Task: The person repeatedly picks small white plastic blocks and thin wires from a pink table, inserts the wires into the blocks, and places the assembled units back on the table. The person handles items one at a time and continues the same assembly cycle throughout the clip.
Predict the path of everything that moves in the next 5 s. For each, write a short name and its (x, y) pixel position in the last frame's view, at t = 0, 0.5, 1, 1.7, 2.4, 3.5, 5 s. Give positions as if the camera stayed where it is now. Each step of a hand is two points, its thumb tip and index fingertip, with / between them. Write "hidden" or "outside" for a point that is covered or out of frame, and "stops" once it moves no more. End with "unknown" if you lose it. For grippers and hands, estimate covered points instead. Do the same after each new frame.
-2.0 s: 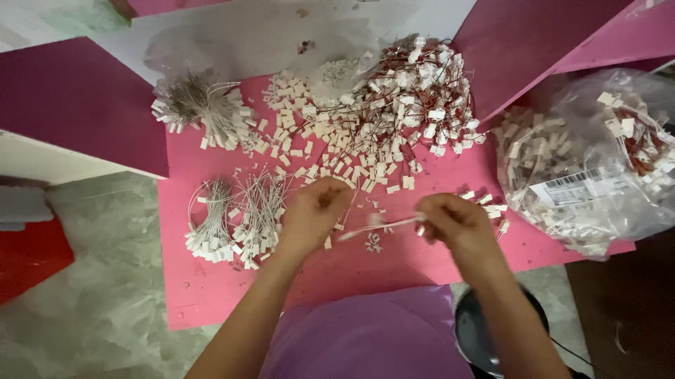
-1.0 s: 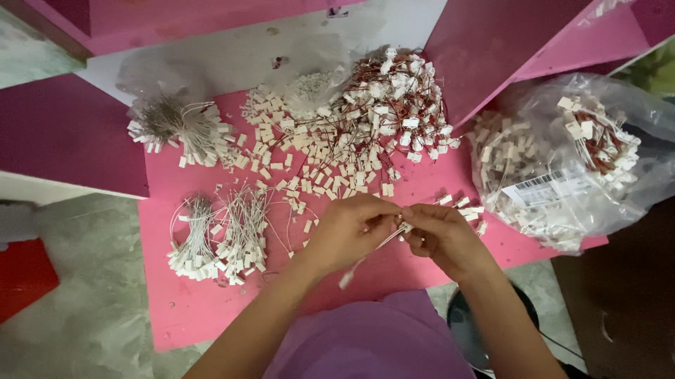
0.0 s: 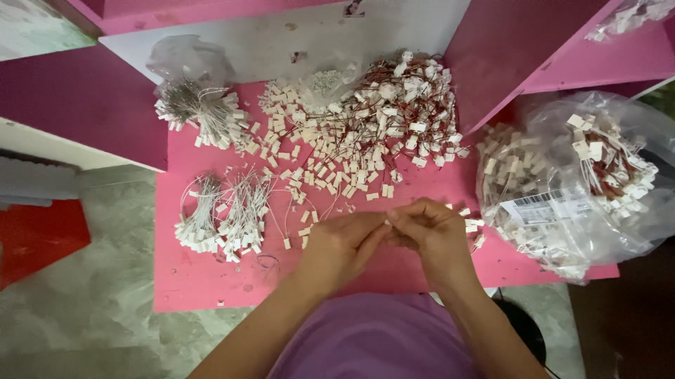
white wire assembly with plastic block: (386, 223) (465, 213) hidden hidden hidden hidden hidden
red wire with white connector: hidden hidden (396, 184) (402, 175) (380, 198) (363, 244) (318, 257)
small white plastic block: hidden hidden hidden hidden (381, 198) (381, 200) (352, 202)
left hand: (385, 229)/(387, 217) (330, 218)/(328, 217) (334, 197)/(331, 200) (375, 187)/(376, 176) (378, 185)/(384, 196) (373, 211)/(381, 215) (334, 227)/(339, 232)
right hand: (397, 213)/(394, 214) (464, 214)/(475, 210) (383, 201)/(398, 200) (413, 186)/(412, 194) (380, 204)/(375, 215) (389, 197)/(383, 203) (359, 199)/(348, 191)

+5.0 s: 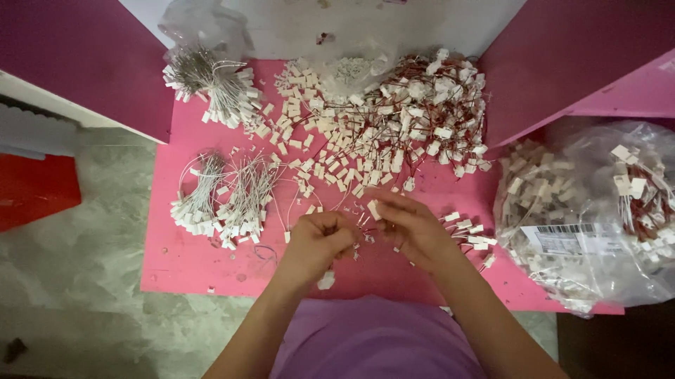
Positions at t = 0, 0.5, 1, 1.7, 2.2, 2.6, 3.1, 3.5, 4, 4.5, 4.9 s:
red wire with white connector: (332, 265) (370, 233) (348, 280) (337, 268) (346, 263) (382, 219) (381, 248) (376, 253) (388, 227) (391, 226) (362, 244)
small white plastic block: (374, 210) (387, 213) (385, 216) (380, 215) (380, 220) (413, 200) (403, 229) (398, 225) (400, 217) (399, 218) (386, 228)
left hand: (353, 236)/(358, 242) (371, 239)/(373, 241) (372, 241)/(369, 248) (370, 232)/(365, 248) (371, 230)/(375, 236) (354, 197)/(358, 200) (375, 217)/(373, 212) (392, 220)/(393, 210) (388, 226)/(392, 213) (393, 230)/(396, 214) (354, 225)/(357, 218)
right hand: (383, 208)/(371, 197) (398, 205)/(386, 203) (398, 208)/(389, 204) (383, 219)/(375, 204) (386, 214)/(378, 203) (418, 200)/(414, 198) (401, 218)/(402, 233) (401, 215)/(392, 221) (406, 205)/(404, 209) (404, 206)/(406, 214) (396, 217)/(393, 222)

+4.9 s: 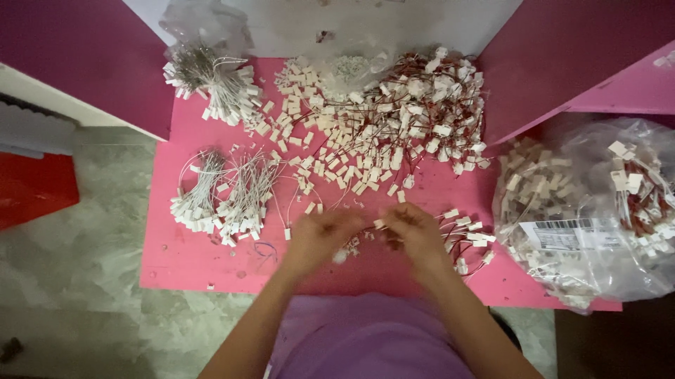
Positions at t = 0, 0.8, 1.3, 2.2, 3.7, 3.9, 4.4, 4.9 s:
red wire with white connector: (354, 240) (356, 278) (358, 272) (389, 254) (367, 250) (371, 251) (377, 244) (376, 236)
small white plastic block: (379, 223) (350, 246) (345, 237) (384, 208) (386, 220) stops
white wire pair with plug: (283, 217) (324, 223) (330, 211) (343, 261) (346, 257) (347, 257) hidden hidden
left hand: (347, 221)/(350, 214) (334, 234)/(334, 243) (336, 229)/(342, 227) (372, 229)/(383, 234) (367, 233)/(369, 246) (369, 234)/(371, 247) (377, 230)/(383, 240) (377, 221)/(378, 235)
right hand: (388, 213)/(385, 218) (341, 237)/(334, 237) (348, 241)/(347, 245) (388, 207)/(382, 210) (386, 201)/(383, 202) (386, 200)/(381, 200) (380, 201)/(374, 202) (384, 200)/(377, 207)

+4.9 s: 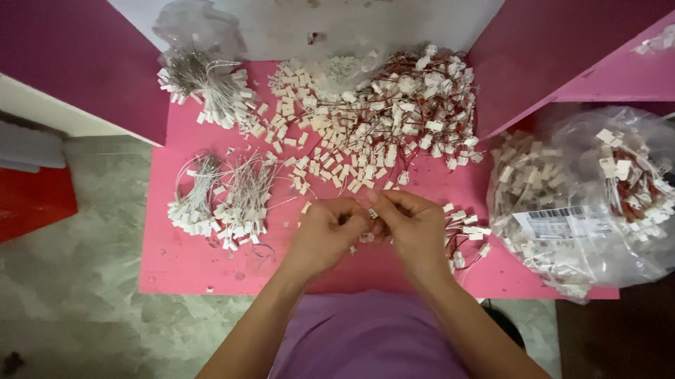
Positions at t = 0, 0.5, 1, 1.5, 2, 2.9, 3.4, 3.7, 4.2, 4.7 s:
red wire with white connector: (367, 232) (362, 235) (383, 220) (420, 230) (381, 245) (382, 228) (378, 225) (372, 219) (371, 223) (358, 226)
small white plastic block: (372, 213) (366, 216) (411, 205) (437, 213) (396, 221) (400, 229) (392, 225) (390, 230) (394, 214) (384, 214)
white wire pair with plug: hidden hidden (377, 213) (403, 229) (375, 238) (364, 258) (371, 237) (368, 242) (371, 225) (362, 220)
left hand: (368, 217)/(369, 231) (360, 221)/(366, 231) (358, 196)/(364, 197) (361, 235)/(366, 225) (383, 214)/(386, 203) (384, 221)/(389, 204) (380, 220)/(386, 203) (379, 227)/(384, 215) (389, 228)/(390, 206) (377, 221)/(377, 207)
right hand: (373, 196)/(367, 203) (368, 201)/(362, 205) (411, 195)/(410, 209) (441, 198)/(432, 211) (399, 206)/(391, 214) (402, 214)/(387, 215) (396, 211)/(387, 216) (395, 218)/(392, 231) (403, 200)/(397, 215) (397, 207)/(386, 229)

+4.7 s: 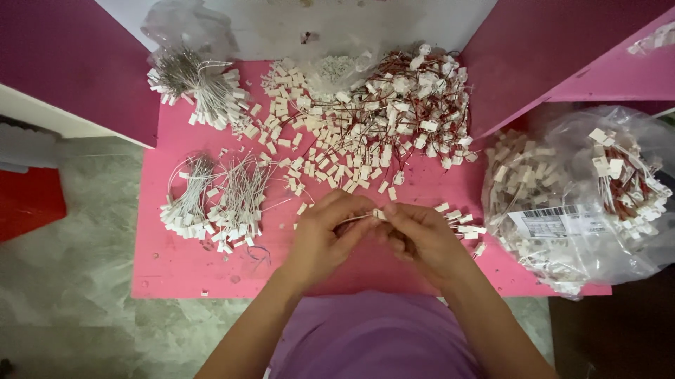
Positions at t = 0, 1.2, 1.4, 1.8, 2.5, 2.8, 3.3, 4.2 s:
red wire with white connector: (352, 225) hidden hidden (450, 237) hidden hidden hidden hidden
small white plastic block: (379, 214) (376, 221) (380, 229) (454, 215) hidden hidden hidden hidden
white wire pair with plug: (356, 219) (365, 231) (367, 233) (434, 224) hidden hidden hidden hidden
white wire pair with plug: hidden hidden hidden (304, 225) (365, 201) (365, 194) (379, 197) (372, 194)
left hand: (372, 221)/(371, 206) (372, 233)/(370, 220) (371, 241)/(371, 234) (305, 218)/(303, 224) (341, 211)/(340, 207) (339, 192)/(336, 184) (352, 224)/(357, 212) (344, 208)/(345, 208)
right hand: (391, 206)/(380, 228) (383, 213)/(375, 225) (389, 222)/(384, 238) (449, 222)/(461, 237) (387, 192)/(376, 187) (392, 206)/(386, 200) (390, 211)/(388, 198) (377, 198)/(387, 184)

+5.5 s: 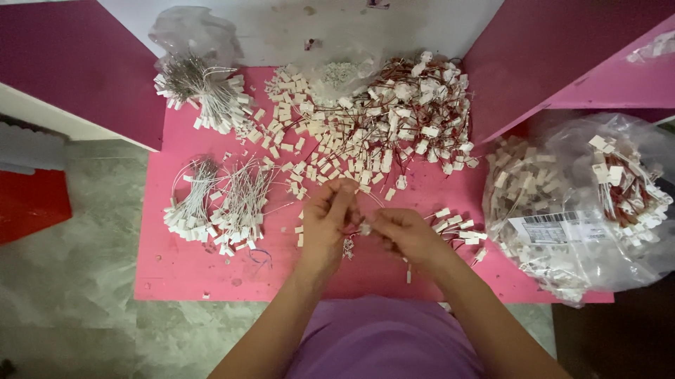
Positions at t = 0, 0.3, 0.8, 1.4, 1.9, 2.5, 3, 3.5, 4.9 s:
red wire with white connector: (359, 222) (376, 208) (356, 238) (354, 248) (344, 255) (350, 257) (358, 260) (341, 259) (368, 221)
small white plastic block: (378, 219) (385, 227) (391, 201) (393, 213) (391, 208) (400, 203) (397, 202) (389, 211) (377, 217)
left hand: (348, 189)/(358, 191) (367, 212)/(374, 197) (366, 207)/(373, 212) (378, 214)/(387, 222) (365, 220)/(367, 228) (374, 226)/(373, 232) (380, 225)/(381, 234) (370, 220)/(374, 226) (370, 222)/(367, 220)
right hand: (372, 214)/(368, 234) (384, 216)/(373, 224) (395, 195)/(379, 191) (393, 201)/(385, 206) (406, 214)/(391, 200) (408, 207)/(396, 189) (407, 205)/(398, 186) (396, 212)/(382, 203) (384, 211)/(373, 217)

